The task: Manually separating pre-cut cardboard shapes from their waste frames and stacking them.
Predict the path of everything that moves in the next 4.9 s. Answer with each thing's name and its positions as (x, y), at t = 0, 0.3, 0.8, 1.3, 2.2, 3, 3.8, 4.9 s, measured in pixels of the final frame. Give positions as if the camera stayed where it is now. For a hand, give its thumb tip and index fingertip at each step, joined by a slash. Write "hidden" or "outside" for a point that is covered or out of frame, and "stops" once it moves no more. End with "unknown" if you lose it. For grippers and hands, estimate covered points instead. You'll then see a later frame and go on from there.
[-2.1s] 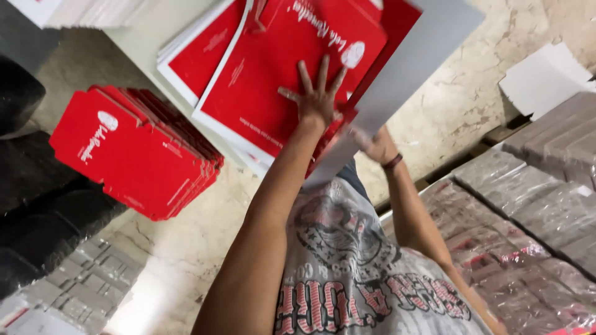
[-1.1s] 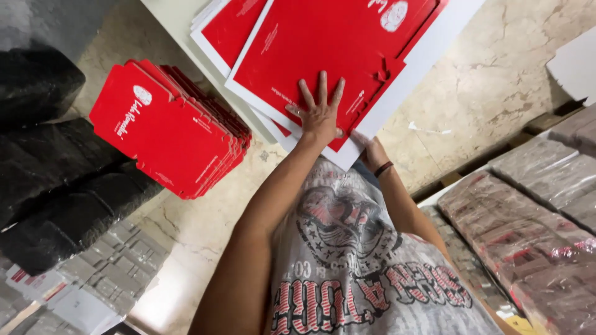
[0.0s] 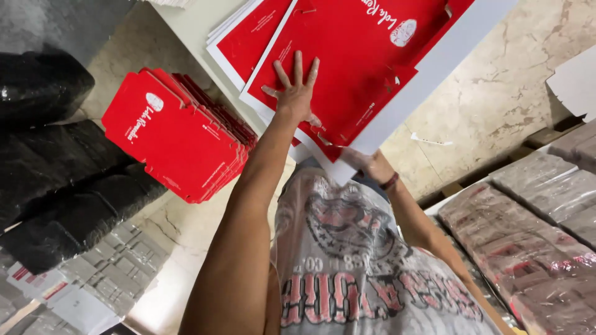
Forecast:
red die-cut cardboard box blanks: (352, 58) (361, 32) (351, 55) (354, 111) (330, 87) (311, 91) (339, 52) (341, 54)
white and red cardboard waste frames: (361, 60) (372, 41) (356, 59) (358, 106) (326, 80) (308, 86) (334, 45) (337, 47)
left hand: (321, 121)/(316, 57) (315, 115)/(319, 52) (291, 75)/(268, 51) (347, 172)/(343, 170) (401, 122)/(409, 134) unknown
right hand: (350, 153)/(346, 143) (347, 152)/(344, 154) (369, 125)/(363, 128) (438, 101)/(446, 97) (409, 75)/(415, 69) (389, 82)/(407, 86) (423, 28)/(437, 25) (450, 62)/(443, 87)

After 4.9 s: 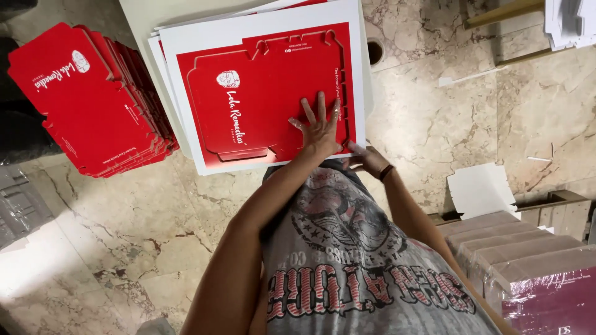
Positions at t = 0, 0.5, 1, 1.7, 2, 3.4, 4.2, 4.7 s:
red die-cut cardboard box blanks: (268, 97) (279, 95) (278, 91) (275, 88) (272, 92) (274, 98) (283, 97) (286, 100)
white and red cardboard waste frames: (266, 89) (277, 89) (275, 85) (272, 82) (268, 88) (271, 92) (280, 90) (284, 93)
left hand: (337, 145)/(337, 100) (346, 133)/(346, 93) (329, 137)/(347, 94) (328, 131)/(339, 95) (329, 125)/(338, 98) (298, 150)/(302, 104) (234, 127)/(208, 102) (225, 123)/(187, 117)
right hand: (348, 140)/(342, 156) (363, 126)/(360, 140) (349, 134)/(349, 141) (343, 138)/(346, 155) (336, 153)/(337, 162) (298, 145)/(293, 160) (339, 166)/(337, 172) (346, 91)/(373, 80)

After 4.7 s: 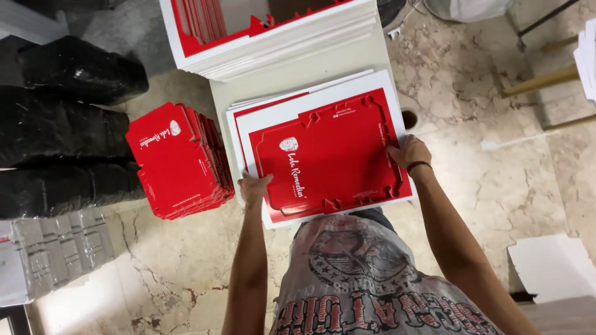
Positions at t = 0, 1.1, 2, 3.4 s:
red die-cut cardboard box blanks: (328, 156) (327, 158) (315, 167) (321, 167)
white and red cardboard waste frames: (326, 151) (322, 156) (307, 160) outside
left hand: (274, 175)/(244, 169) (270, 181)/(247, 177) (253, 189)/(231, 182) (165, 45)/(133, 41)
right hand: (382, 150)/(407, 141) (384, 146)/(404, 135) (378, 145)/(394, 129) outside

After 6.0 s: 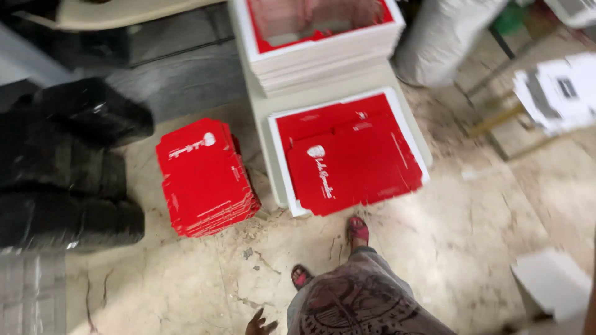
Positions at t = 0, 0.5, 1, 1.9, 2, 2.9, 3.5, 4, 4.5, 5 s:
red die-cut cardboard box blanks: (352, 166) (352, 166) (352, 166) (340, 170) (339, 175) (287, 187) (175, 170) (188, 174) stops
left hand: (276, 321)/(261, 307) (254, 314)/(242, 298) (278, 287)/(262, 270) (299, 192)/(275, 183) (297, 192)/(276, 185) (211, 202)/(204, 198) (150, 144)/(127, 120) (184, 223)/(194, 229) (209, 223)/(211, 235) (286, 191)/(270, 189)

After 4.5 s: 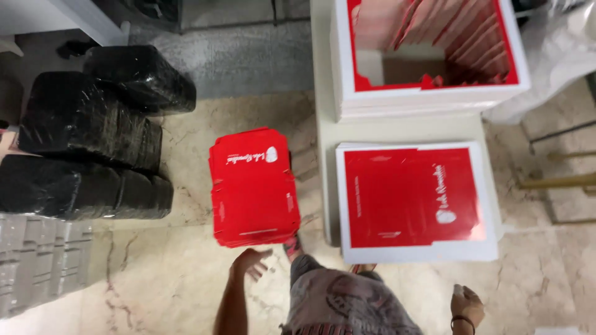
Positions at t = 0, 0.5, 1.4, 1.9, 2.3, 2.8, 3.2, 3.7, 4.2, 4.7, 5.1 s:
batch of red printed sheets with white borders: (415, 200) (417, 200) (413, 199) (416, 198) (418, 201) (419, 196) (418, 199) (410, 206) (416, 210) (494, 193) (482, 196)
left hand: (272, 247)/(267, 254) (359, 237)/(339, 225) (361, 235)/(344, 226) (359, 231)/(344, 226) (345, 230)/(334, 224) (350, 226)/(332, 218) (344, 220)/(332, 213) (330, 246)/(322, 238) (347, 250)/(338, 242) (342, 195)/(347, 204) (347, 172)/(362, 183)
right hand: (457, 283)/(461, 287) (477, 228)/(484, 230) (477, 238)/(485, 240) (478, 241)/(490, 243) (482, 236)/(488, 236) (484, 238)/(480, 236) (481, 240)/(483, 246) (468, 251)/(468, 257) (481, 254)/(477, 265) outside/(589, 194) outside/(569, 179)

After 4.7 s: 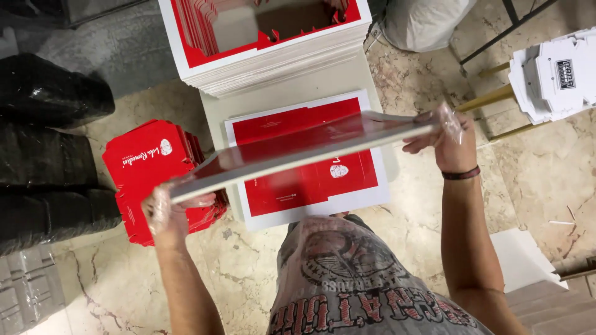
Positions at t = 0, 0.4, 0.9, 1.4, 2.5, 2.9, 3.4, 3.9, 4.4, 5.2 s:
batch of red printed sheets with white borders: (303, 154) (298, 157) (310, 173) (309, 174) (308, 175) (313, 170) (312, 169) (311, 165) (312, 166) (305, 159)
left hand: (165, 189)/(179, 195) (152, 167)/(191, 170) (256, 236)/(243, 225) (321, 197)/(301, 174) (350, 187)/(356, 146) (343, 174)/(354, 144) (328, 172)/(341, 144) (329, 172)/(339, 138) (326, 206)/(347, 181) (322, 204)/(350, 181)
right hand: (439, 109)/(421, 126) (425, 96)/(406, 114) (393, 201)/(394, 193) (381, 196)/(380, 198) (356, 130)/(368, 141) (364, 102)/(366, 108) (341, 137)/(346, 133) (369, 104)/(376, 97) (380, 207)/(371, 207) (357, 199)/(363, 199)

